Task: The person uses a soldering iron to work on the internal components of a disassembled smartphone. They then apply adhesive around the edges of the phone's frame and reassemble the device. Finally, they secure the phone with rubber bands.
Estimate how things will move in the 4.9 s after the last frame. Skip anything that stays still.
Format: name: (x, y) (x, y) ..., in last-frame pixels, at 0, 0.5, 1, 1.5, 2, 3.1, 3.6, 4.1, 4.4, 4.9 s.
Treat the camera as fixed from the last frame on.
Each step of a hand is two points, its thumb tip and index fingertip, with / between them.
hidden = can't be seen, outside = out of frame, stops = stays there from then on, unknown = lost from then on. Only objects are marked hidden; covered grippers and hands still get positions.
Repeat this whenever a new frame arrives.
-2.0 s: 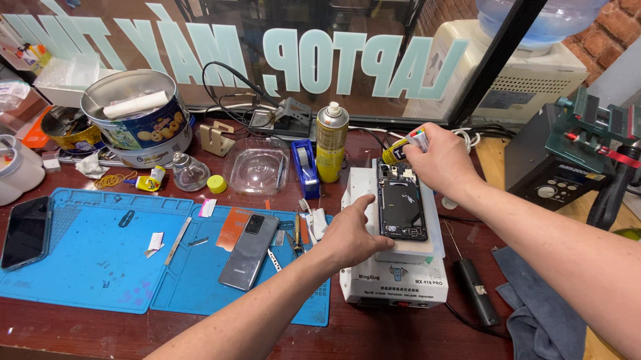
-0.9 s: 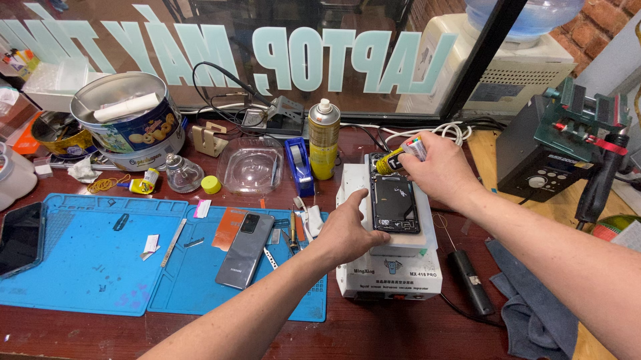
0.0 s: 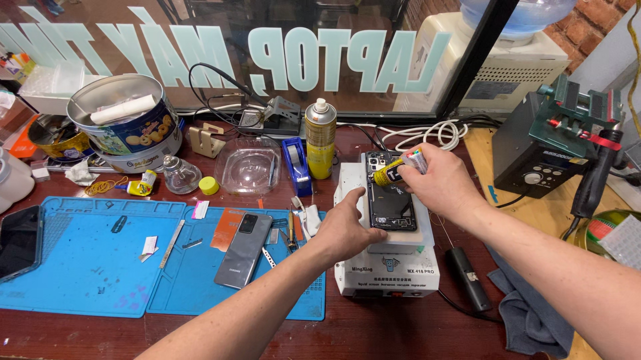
yellow adhesive tube: (396, 169) (398, 182) (399, 195) (405, 205) (408, 211) (435, 216) (447, 218) (449, 169) (323, 187) (228, 189)
left hand: (386, 239)/(359, 186) (386, 238)/(358, 187) (385, 240)/(361, 186) (386, 239)/(350, 186) (386, 239)/(353, 187) (378, 215)/(348, 186) (377, 214)/(347, 187) (352, 166)/(359, 189) (303, 160)/(328, 164) (231, 170)/(231, 179)
right hand: (403, 167)/(407, 160) (403, 181)/(407, 171) (405, 194)/(409, 186) (411, 207)/(414, 198) (416, 209)/(417, 201) (442, 214)/(438, 213) (455, 215)/(452, 218) (455, 182)/(455, 162) (352, 210)/(326, 179) (295, 247)/(296, 240)

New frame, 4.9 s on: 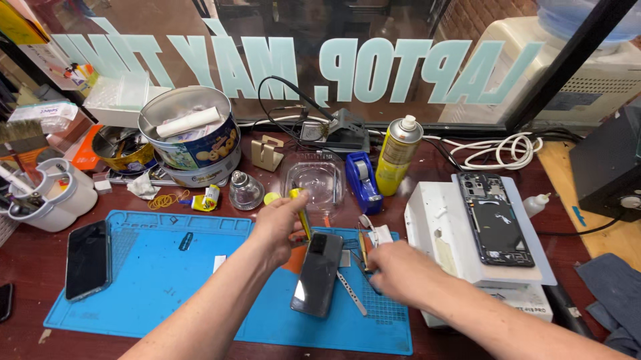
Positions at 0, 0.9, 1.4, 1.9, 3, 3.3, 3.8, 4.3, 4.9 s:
yellow adhesive tube: (301, 213) (364, 220) (402, 216) (412, 224) (395, 234) (390, 224) (363, 203) (353, 205) (302, 166)
small white tube cap: hidden hidden (424, 165) (434, 175) (425, 178) (409, 186) (382, 192) (367, 199) (313, 163)
left hand: (306, 194)/(303, 202) (377, 201)/(372, 212) (415, 208)/(420, 208) (429, 214)/(434, 213) (417, 223)/(416, 220) (407, 218)/(407, 217) (369, 214)/(362, 198) (360, 216)/(354, 196) (308, 175)/(298, 163)
right hand: (380, 279)/(376, 270) (420, 201)/(418, 203) (436, 161)/(436, 156) (449, 170)/(448, 166) (428, 181)/(427, 176) (416, 190)/(416, 182) (378, 189)/(380, 198) (365, 189)/(373, 206) (365, 242)/(371, 245)

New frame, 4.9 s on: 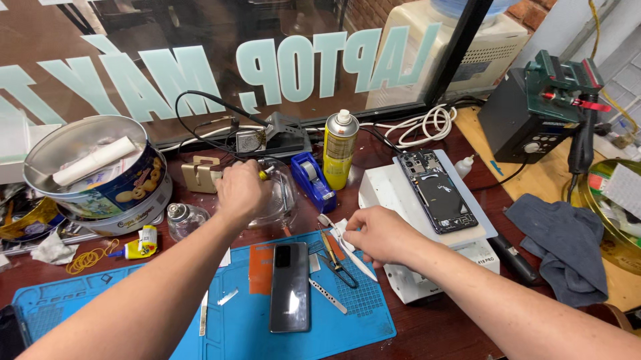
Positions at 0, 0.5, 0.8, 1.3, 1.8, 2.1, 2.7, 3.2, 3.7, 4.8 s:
smartphone body: (437, 191) (437, 191) (437, 191) (437, 191) (437, 191) (437, 191) (441, 182) (448, 174) (451, 178) (75, 280)
gray Samsung back cover: (290, 287) (300, 287) (348, 229) (439, 189) (439, 192) (439, 190) (434, 183) (440, 175) (442, 179) (96, 271)
left hand: (269, 183)/(255, 173) (320, 289)/(272, 255) (368, 223)/(323, 211) (421, 187)/(403, 167) (424, 191)/(407, 174) (426, 192)/(407, 173) (407, 163)/(400, 156) (428, 150)/(408, 141) (419, 132)/(412, 127) (70, 250)/(77, 242)
right hand: (345, 237)/(350, 238) (347, 279)/(349, 273) (376, 249)/(372, 226) (474, 199)/(468, 185) (472, 201)/(466, 189) (465, 198)/(466, 184) (440, 216)/(456, 181) (442, 214)/(459, 165) (455, 169)/(435, 174) (116, 279)/(118, 289)

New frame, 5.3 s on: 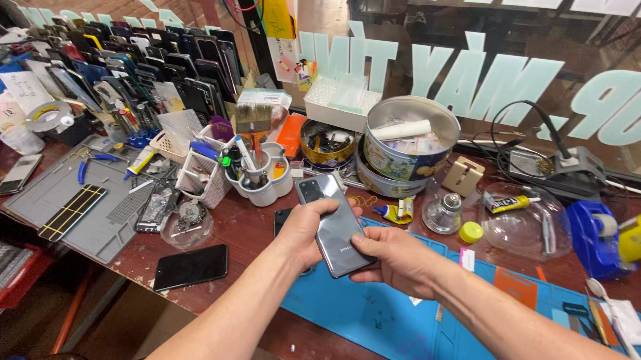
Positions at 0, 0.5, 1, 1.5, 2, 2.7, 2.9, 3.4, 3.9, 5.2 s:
smartphone body: (335, 225) (293, 207) (296, 196) (328, 208) (346, 233) (359, 226) (333, 188) (326, 203) (296, 227) (344, 203)
gray Samsung back cover: (335, 225) (295, 209) (300, 199) (331, 211) (347, 235) (361, 228) (335, 189) (328, 205) (298, 229) (347, 205)
yellow rubber band: hidden hidden (356, 202) (373, 166) (401, 185) (375, 178) (338, 176) (335, 194) (289, 226) (336, 209)
left hand: (339, 204)/(350, 202) (300, 191)/(313, 192) (309, 174)/(320, 186) (347, 185)/(359, 184) (368, 199)/(375, 204) (356, 181)/(370, 189) (319, 153)/(331, 156) (308, 178)/(319, 180) (316, 210)/(326, 212) (358, 166)/(366, 171)
right hand: (356, 236)/(346, 247) (359, 210)/(361, 207) (363, 196)/(368, 199) (373, 162)/(376, 157) (409, 184)/(412, 176) (380, 174)/(385, 156) (365, 213)/(371, 192) (356, 214)/(359, 204) (344, 203)/(345, 207) (387, 171)/(389, 172)

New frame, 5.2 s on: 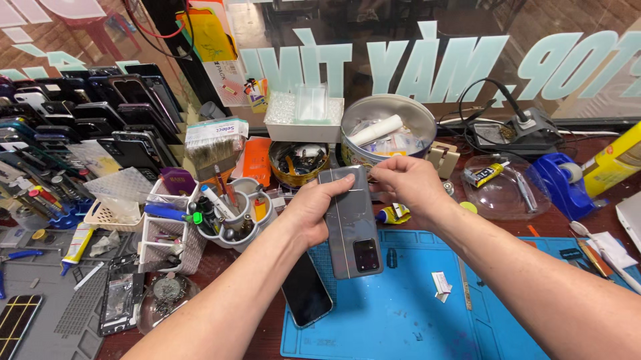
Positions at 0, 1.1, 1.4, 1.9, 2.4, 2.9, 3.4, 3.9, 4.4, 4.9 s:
smartphone body: (351, 222) (317, 219) (310, 239) (304, 241) (330, 250) (336, 245) (348, 267) (345, 244) (340, 247) (325, 236)
gray Samsung back cover: (351, 222) (317, 219) (310, 239) (304, 241) (330, 250) (336, 245) (348, 267) (345, 244) (340, 247) (325, 236)
yellow rubber band: (340, 229) (312, 226) (302, 243) (295, 244) (317, 245) (323, 240) (331, 258) (332, 243) (326, 248) (312, 236)
yellow rubber band: (369, 180) (322, 210) (315, 232) (313, 239) (338, 254) (343, 242) (350, 264) (356, 243) (351, 248) (336, 236)
yellow rubber band: hidden hidden hidden (345, 209) (341, 190) (380, 198) (383, 236) (357, 192) (354, 196) (348, 194)
left hand: (351, 178)/(358, 180) (284, 185)/(294, 183) (288, 215)/(294, 211) (297, 210)/(306, 214) (345, 220)/(349, 215) (344, 203)/(355, 200) (366, 230)/(372, 228) (345, 203)/(343, 187) (354, 209)/(349, 191) (334, 199)/(333, 189)
right hand: (376, 173)/(376, 174) (361, 236)/(360, 243) (353, 210)/(353, 206) (350, 202)/(354, 202) (349, 188)/(349, 193) (427, 192)/(425, 200) (387, 164)/(371, 177) (383, 194)/(383, 179) (373, 209)/(371, 198) (370, 186)/(369, 192)

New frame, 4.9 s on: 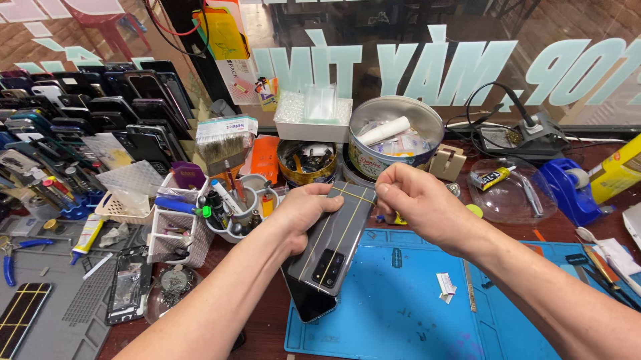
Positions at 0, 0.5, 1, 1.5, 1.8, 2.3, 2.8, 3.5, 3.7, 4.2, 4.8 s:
smartphone body: (332, 237) (342, 243) (339, 245) (310, 227) (345, 276) (344, 255) (345, 257) (333, 257) (334, 248) (306, 220) (306, 196)
gray Samsung back cover: (332, 237) (342, 243) (339, 245) (310, 227) (345, 276) (344, 255) (345, 257) (333, 257) (334, 248) (306, 220) (306, 196)
yellow rubber band: (319, 237) (317, 260) (318, 259) (297, 227) (332, 263) (333, 254) (334, 256) (321, 255) (323, 248) (297, 224) (297, 193)
yellow rubber band: (343, 237) (353, 247) (350, 249) (316, 225) (347, 275) (357, 255) (359, 257) (345, 257) (345, 247) (315, 219) (314, 195)
yellow rubber band: (356, 196) (358, 194) (360, 198) (352, 189) (376, 249) (352, 205) (357, 207) (343, 208) (334, 203) (299, 184) (302, 161)
left hand: (342, 200)/(341, 191) (358, 207)/(348, 187) (356, 210)/(347, 194) (319, 187)/(332, 190) (359, 236)/(363, 234) (348, 211)/(345, 194) (336, 202)/(346, 189) (321, 203)/(330, 193) (312, 200)/(319, 191) (301, 213)/(308, 208) (306, 193)/(310, 187)
right hand: (378, 189)/(377, 194) (372, 207)/(377, 204) (371, 203)/(378, 206) (424, 187)/(409, 221) (398, 174)/(373, 186) (370, 210)/(377, 199) (384, 208)/(376, 194) (364, 202)/(360, 206) (353, 215)/(347, 217) (356, 217)/(357, 214) (353, 205)/(359, 205)

